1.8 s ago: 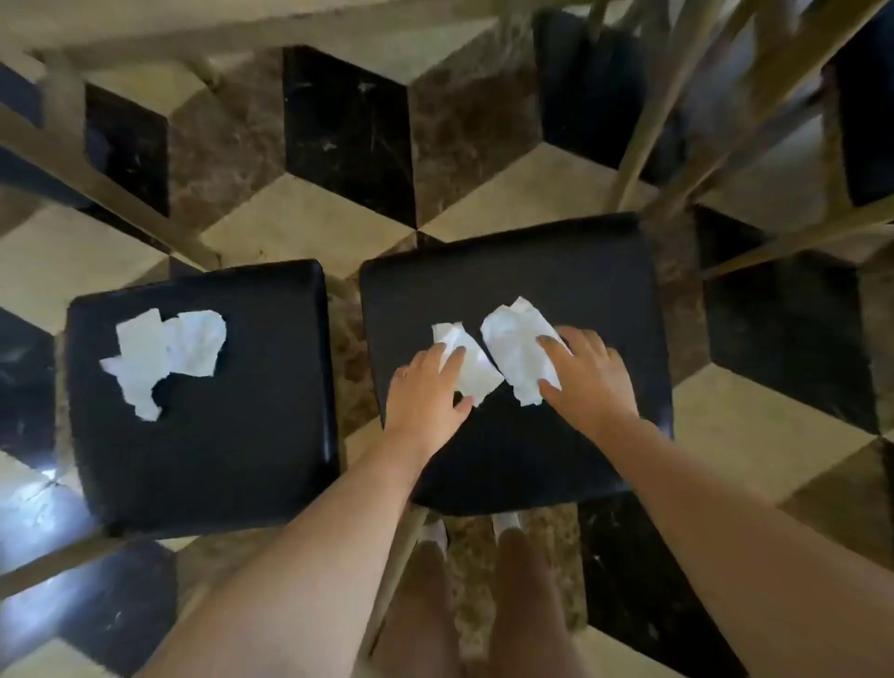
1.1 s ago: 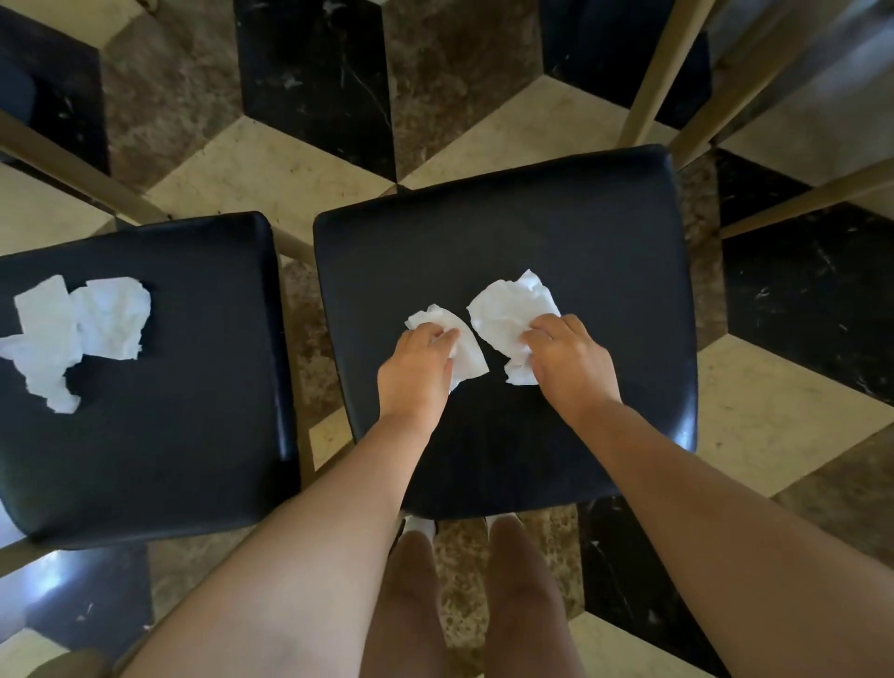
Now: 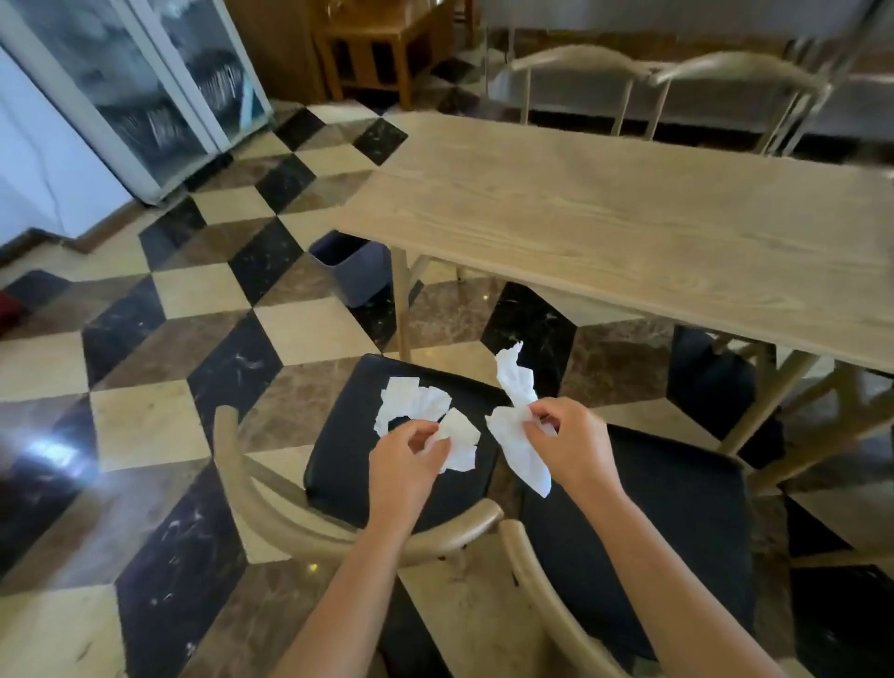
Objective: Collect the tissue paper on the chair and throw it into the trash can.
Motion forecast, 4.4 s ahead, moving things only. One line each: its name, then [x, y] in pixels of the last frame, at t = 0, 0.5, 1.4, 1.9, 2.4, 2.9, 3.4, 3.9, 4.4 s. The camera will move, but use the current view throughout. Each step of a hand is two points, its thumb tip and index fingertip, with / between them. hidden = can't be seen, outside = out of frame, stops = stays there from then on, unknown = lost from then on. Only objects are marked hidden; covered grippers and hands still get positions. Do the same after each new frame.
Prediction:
small white tissue: [455, 440] [249, 444] [271, 322] [338, 376] [310, 385] [309, 376] [247, 327] [102, 317] [99, 266]
long crumpled white tissue: [518, 419] [254, 412] [290, 320] [349, 369] [321, 380] [320, 371] [260, 320] [119, 309] [115, 261]
torn white tissue: [408, 403] [408, 403] [408, 403] [408, 403] [408, 403] [385, 392] [294, 304] [136, 282] [133, 247]
left hand: [443, 435]/[440, 425] [237, 438]/[246, 437] [281, 325]/[278, 319] [342, 372]/[339, 366] [312, 381]/[309, 375] [310, 373]/[309, 369] [244, 321]/[245, 318] [92, 309]/[101, 311] [92, 259]/[95, 258]
right hand: [530, 416]/[525, 417] [248, 406]/[246, 402] [287, 326]/[291, 321] [353, 371]/[358, 367] [389, 412]/[405, 393] [389, 397]/[390, 388] [303, 307]/[310, 289] [143, 287]/[148, 270] [134, 252]/[137, 242]

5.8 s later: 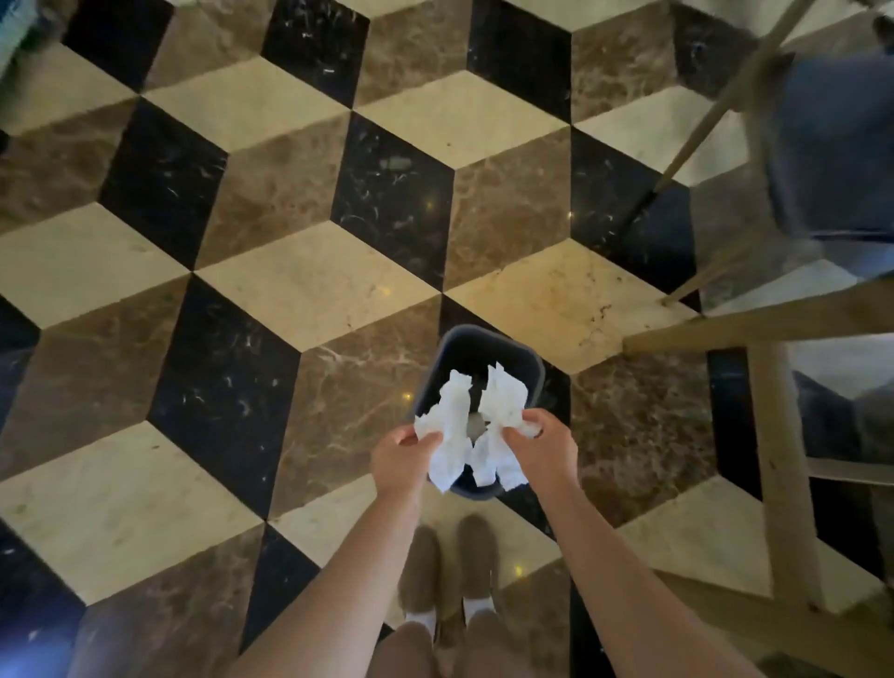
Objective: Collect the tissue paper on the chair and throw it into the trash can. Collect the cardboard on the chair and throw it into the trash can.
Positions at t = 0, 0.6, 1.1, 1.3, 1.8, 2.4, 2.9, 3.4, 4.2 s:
torn white tissue: [501, 424] [462, 420] [462, 420] [462, 420] [462, 420] hidden hidden hidden hidden
left hand: [442, 435]/[432, 431] [441, 425]/[430, 416] [405, 352]/[395, 318] [307, 242]/[289, 183] outside outside outside outside outside
right hand: [506, 419]/[517, 408] [479, 420]/[493, 404] [489, 356]/[494, 327] [433, 210]/[452, 166] outside outside outside outside outside

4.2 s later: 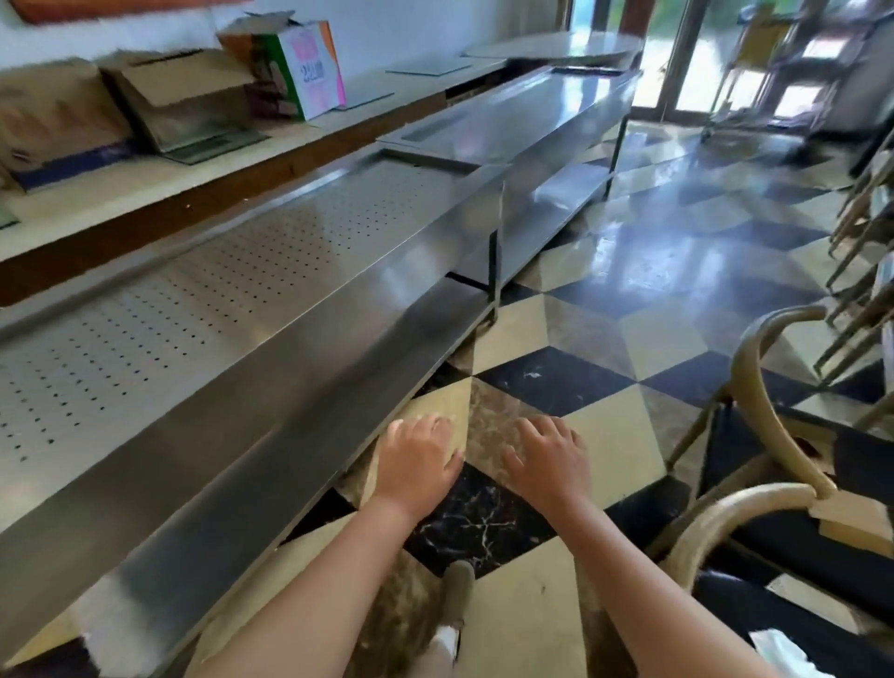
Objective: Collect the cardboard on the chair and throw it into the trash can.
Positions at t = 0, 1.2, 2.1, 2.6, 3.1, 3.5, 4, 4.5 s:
cardboard piece with a hole: [807, 443] [807, 443] [807, 443] [803, 443] [803, 450] [853, 441] outside outside
cardboard piece with a flap: [854, 520] [854, 520] [854, 520] [854, 520] [849, 514] [869, 497] outside outside
left hand: [462, 447]/[449, 423] [820, 288]/[833, 281] [868, 395]/[878, 399] [803, 441]/[830, 431] [809, 432]/[805, 433] [845, 416]/[842, 422] outside outside
right hand: [505, 445]/[514, 427] [821, 316]/[849, 316] [872, 444]/outside [839, 513]/[873, 555] [842, 519]/[856, 546] [871, 509]/[881, 522] outside outside

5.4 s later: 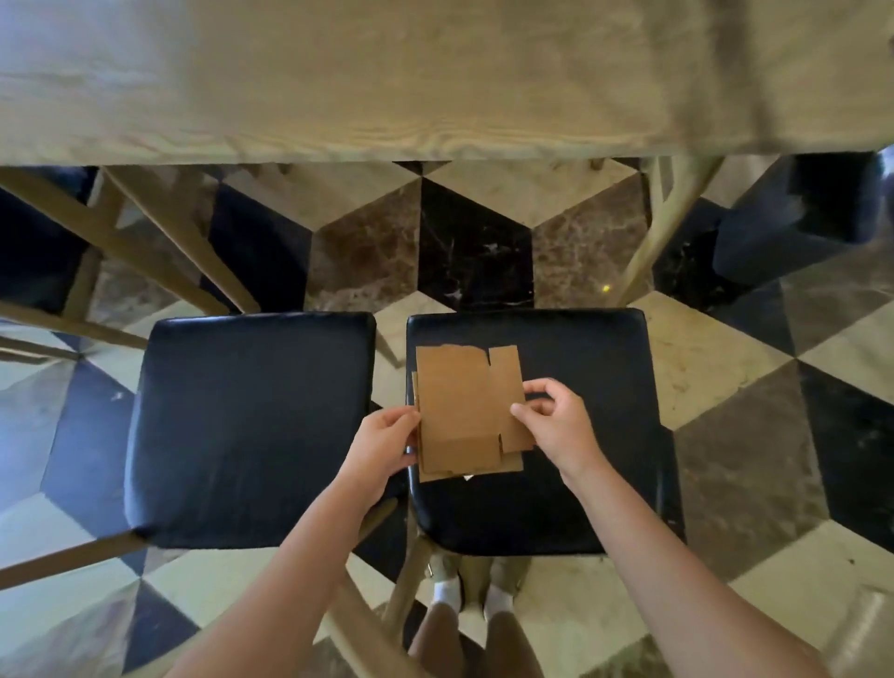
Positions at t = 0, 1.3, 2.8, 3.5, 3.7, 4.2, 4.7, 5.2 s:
cardboard piece with a hole: [461, 468] [405, 423] outside outside outside outside [832, 209] [888, 171]
cardboard piece with a flap: [469, 407] [411, 399] outside outside outside outside [829, 202] [888, 168]
flat white tissue: hidden [499, 425] outside outside outside outside [852, 187] outside
left hand: [415, 411]/[428, 412] [382, 407]/[382, 400] outside outside outside outside [826, 204]/[807, 208] [892, 173]/[860, 170]
right hand: [512, 400]/[516, 389] [516, 436]/[506, 420] outside outside outside outside [862, 188]/[856, 180] outside

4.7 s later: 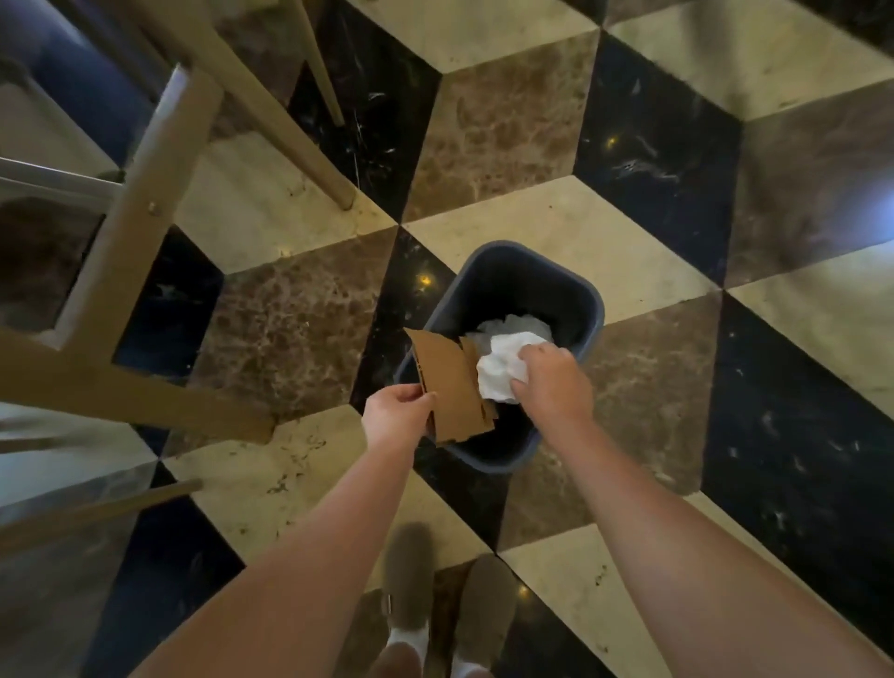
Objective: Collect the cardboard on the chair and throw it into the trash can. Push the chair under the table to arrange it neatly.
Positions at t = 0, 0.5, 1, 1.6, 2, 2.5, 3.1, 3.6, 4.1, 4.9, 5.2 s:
flat white tissue: [508, 365] [482, 403] hidden hidden hidden hidden hidden hidden hidden hidden hidden
right hand: [517, 372]/[523, 352] [485, 393]/[498, 363] unknown

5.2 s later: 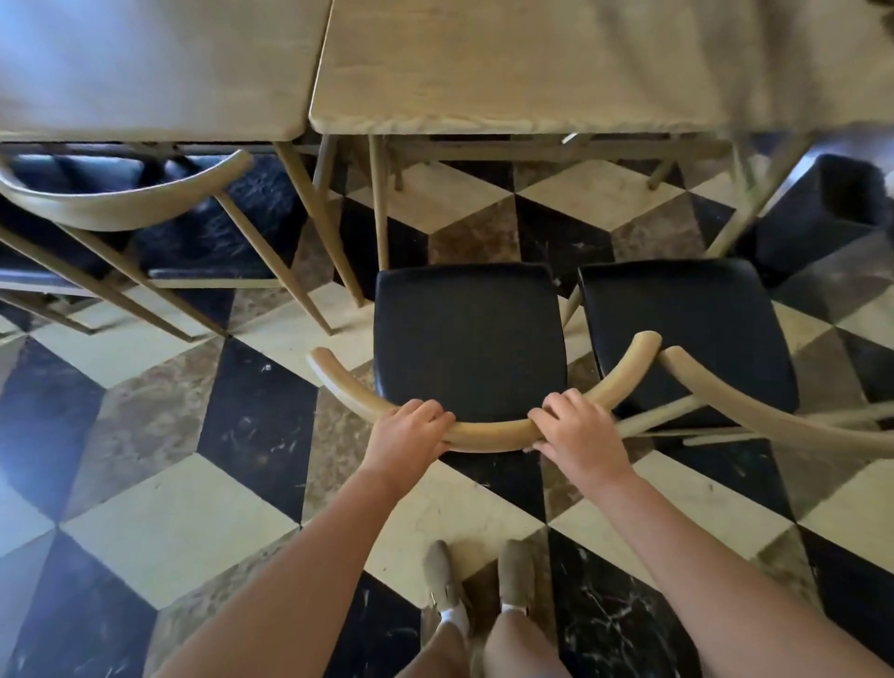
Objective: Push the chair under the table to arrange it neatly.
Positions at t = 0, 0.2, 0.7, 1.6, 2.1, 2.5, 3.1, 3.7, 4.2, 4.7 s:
wooden chair with black seat: [469, 352] [470, 346] [469, 290] [469, 241] [467, 227] [468, 219] [460, 217] stops
left hand: [451, 442]/[455, 415] [452, 430]/[456, 406] [439, 319]/[442, 300] [443, 238]/[446, 216] [445, 193]/[447, 177] [450, 182]/[450, 161] [557, 195]/[543, 188] [827, 361]/[805, 325] outside [887, 445]/[867, 421]
right hand: [545, 454]/[542, 423] [548, 444]/[547, 413] [523, 340]/[527, 311] [530, 236]/[529, 214] [519, 205]/[522, 185] [507, 186]/[511, 169] [591, 227]/[605, 206] [856, 369]/[862, 340] outside outside

